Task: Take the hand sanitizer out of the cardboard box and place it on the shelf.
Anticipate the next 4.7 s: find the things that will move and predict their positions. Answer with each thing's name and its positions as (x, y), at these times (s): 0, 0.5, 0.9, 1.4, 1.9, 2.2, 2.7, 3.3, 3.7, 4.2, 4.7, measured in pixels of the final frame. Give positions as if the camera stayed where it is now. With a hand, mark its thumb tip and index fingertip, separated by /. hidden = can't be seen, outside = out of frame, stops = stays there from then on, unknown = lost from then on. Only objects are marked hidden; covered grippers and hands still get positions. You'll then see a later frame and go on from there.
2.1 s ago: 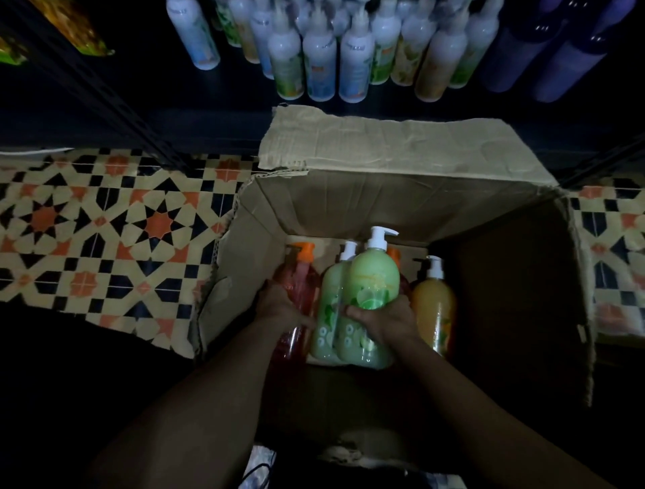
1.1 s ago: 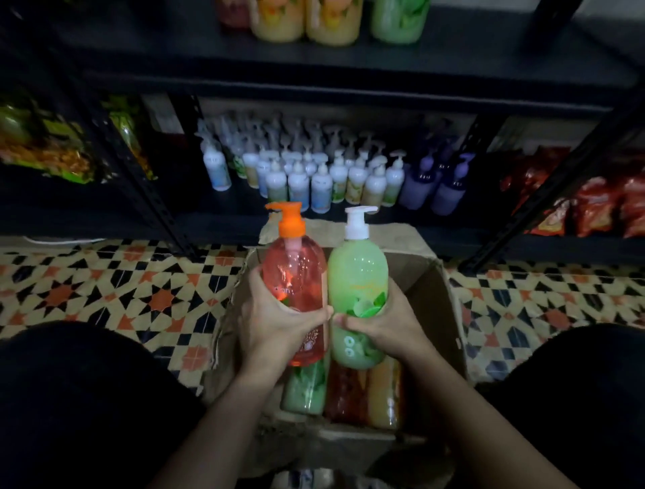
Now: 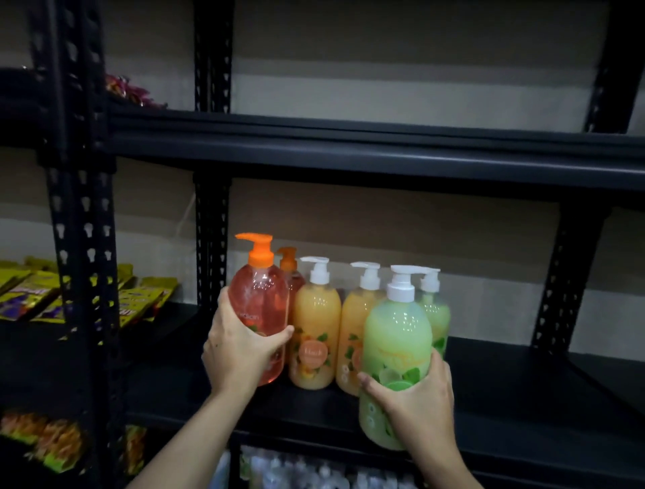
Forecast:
red pump bottle with orange cap: (260, 311) (262, 328) (263, 327) (265, 321) (263, 321) (264, 321) (263, 322) (263, 321) (264, 321) (264, 321) (266, 328)
green melon pump bottle: (397, 358) (391, 356) (404, 359) (441, 356) (469, 356) (473, 360) (473, 358) (471, 357) (469, 355) (466, 353) (479, 372)
left hand: (295, 327)/(228, 285) (299, 337)/(234, 307) (289, 361)/(239, 318) (292, 368)/(243, 332) (289, 372)/(238, 332) (282, 376)/(241, 335) (287, 376)/(242, 337) (280, 375)/(241, 334) (282, 375)/(241, 335) (282, 376)/(241, 337) (319, 381)/(287, 336)
right hand: (357, 380)/(410, 340) (359, 373)/(410, 341) (369, 372)/(420, 344) (402, 364)/(458, 339) (431, 364)/(485, 349) (436, 369)/(492, 346) (434, 395)/(487, 363) (437, 396)/(477, 368) (437, 395)/(477, 368) (438, 392)/(479, 368) (427, 408)/(472, 357)

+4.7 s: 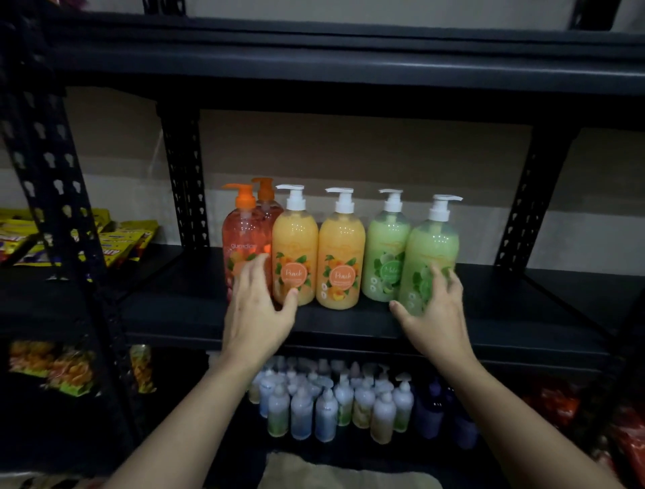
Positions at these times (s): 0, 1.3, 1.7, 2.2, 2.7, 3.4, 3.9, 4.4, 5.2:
green melon pump bottle: hidden outside outside outside outside outside outside (361, 297) (382, 264)
red pump bottle with orange cap: hidden outside outside outside outside outside outside (287, 283) (270, 260)
left hand: (297, 286)/(265, 251) outside outside outside outside outside outside (325, 324)/(267, 256) (297, 276)/(245, 239)
right hand: (392, 305)/(433, 262) outside outside outside outside outside outside (325, 326)/(381, 279) (350, 277)/(401, 253)

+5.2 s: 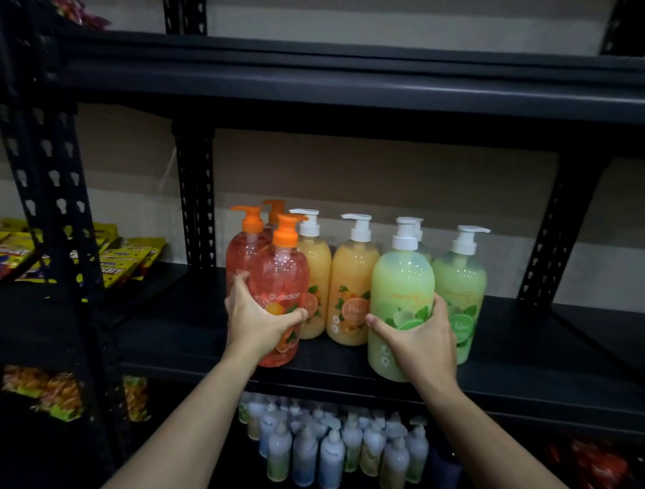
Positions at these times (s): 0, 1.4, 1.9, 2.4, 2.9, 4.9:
red pump bottle with orange cap: (279, 292) (257, 281) (255, 280) (254, 280) (254, 280) hidden
left hand: (308, 312)/(254, 268) (277, 325)/(227, 290) (273, 323)/(224, 292) (272, 323)/(223, 293) (273, 321)/(222, 292) outside
right hand: (367, 316)/(423, 290) (371, 295)/(438, 285) (368, 323)/(437, 311) (370, 325)/(432, 319) (371, 322)/(432, 317) unknown

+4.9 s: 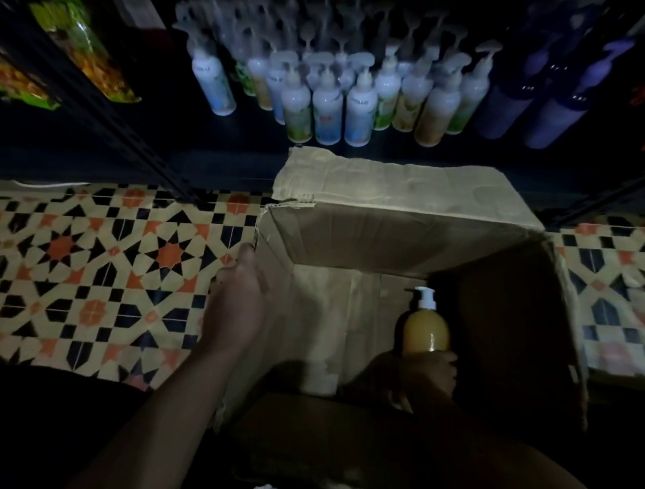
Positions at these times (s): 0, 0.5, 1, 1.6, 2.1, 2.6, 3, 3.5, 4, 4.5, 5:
yellow peach pump bottle: hidden (376, 344) (351, 339) (354, 330) (453, 60) hidden outside outside outside outside outside
left hand: (255, 267)/(253, 261) (255, 260)/(251, 256) (257, 262)/(254, 257) (261, 266)/(249, 245) (331, 100)/(289, 48) outside outside outside outside outside outside

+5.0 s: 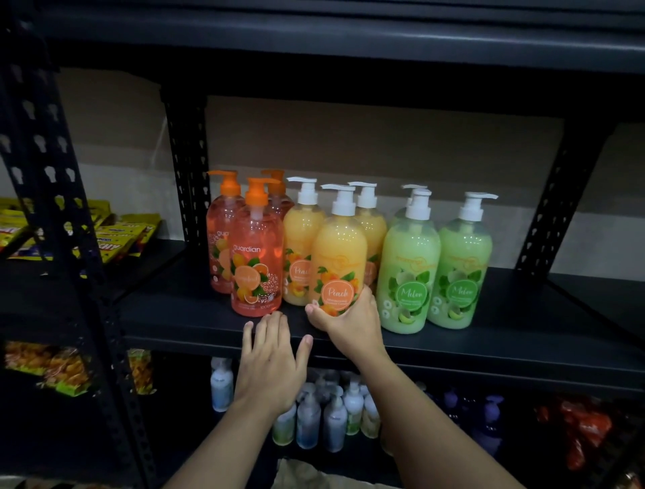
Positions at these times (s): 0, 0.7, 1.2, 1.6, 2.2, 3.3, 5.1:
red pump bottle with orange cap: hidden hidden hidden hidden outside outside (240, 267)
left hand: (306, 336)/(282, 313) (309, 333)/(291, 315) (642, 406)/(616, 387) unknown
right hand: (307, 307)/(349, 288) (325, 331)/(367, 302) (615, 424)/(592, 384) unknown

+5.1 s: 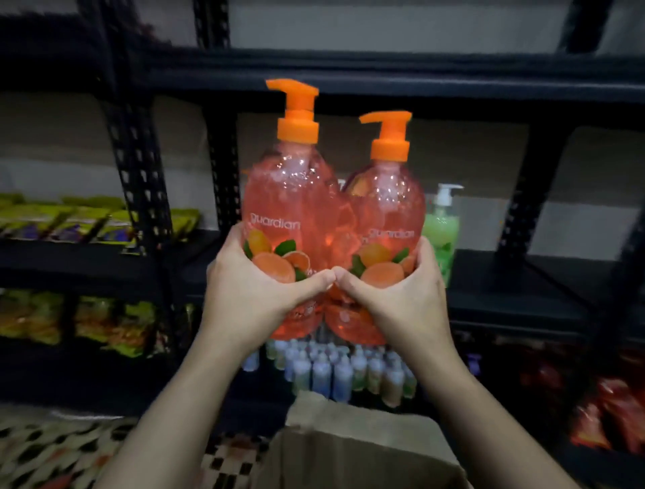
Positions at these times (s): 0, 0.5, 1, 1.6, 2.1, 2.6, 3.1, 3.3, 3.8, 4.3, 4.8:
red pump bottle with orange cap: (290, 217) (289, 71) outside outside outside (238, 7) (243, 22) (240, 23) (241, 28) stops
red pump bottle with orange cap: (378, 232) (347, 12) outside outside outside outside outside outside outside outside outside
left hand: (346, 273)/(284, 221) (332, 80)/(280, 47) outside outside outside (260, 4)/(226, 19) (264, 22)/(229, 31) (263, 21)/(229, 31) (265, 32)/(234, 47) stops

